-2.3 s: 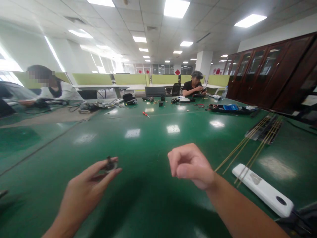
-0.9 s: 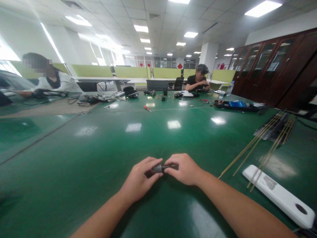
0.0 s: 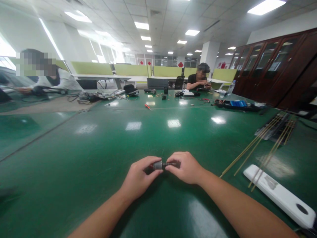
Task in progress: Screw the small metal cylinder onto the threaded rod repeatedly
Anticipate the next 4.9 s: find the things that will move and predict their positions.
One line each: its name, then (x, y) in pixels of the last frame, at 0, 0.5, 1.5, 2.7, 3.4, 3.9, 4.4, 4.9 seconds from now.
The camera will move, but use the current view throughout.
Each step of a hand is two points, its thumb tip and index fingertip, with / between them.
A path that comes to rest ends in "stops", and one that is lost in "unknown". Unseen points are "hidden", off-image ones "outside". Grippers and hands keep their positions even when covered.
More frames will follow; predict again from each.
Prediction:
right hand: (167, 168)/(166, 166) (167, 168)/(166, 166) (168, 167)/(167, 165) (169, 166)/(169, 165) (170, 166)/(170, 164) (170, 166)/(170, 164) stops

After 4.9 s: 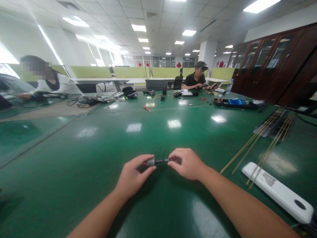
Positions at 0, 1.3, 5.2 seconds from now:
threaded rod with grey cylindrical base: (152, 162) (150, 160) (98, 181)
left hand: (154, 167)/(154, 158) (153, 165)/(152, 157) (120, 182)/(112, 169)
right hand: (170, 164)/(169, 162) (171, 163)/(171, 161) (167, 177)/(162, 170)

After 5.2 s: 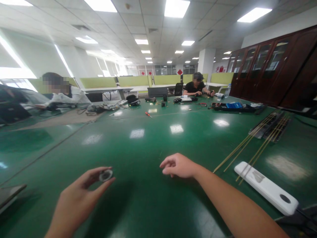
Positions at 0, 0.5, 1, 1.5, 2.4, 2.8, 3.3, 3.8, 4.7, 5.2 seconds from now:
threaded rod with grey cylindrical base: (106, 175) (154, 165) (155, 167) stops
left hand: (124, 177)/(117, 166) (156, 168)/(157, 158) (158, 171)/(158, 164) (160, 172)/(160, 165) (159, 173)/(159, 165) stops
right hand: (164, 174)/(160, 169) (173, 165)/(162, 154) (165, 171)/(162, 165) (165, 171)/(162, 168) (164, 171)/(162, 169) (162, 170)/(161, 171) (163, 170)/(162, 171) (163, 170)/(162, 170) stops

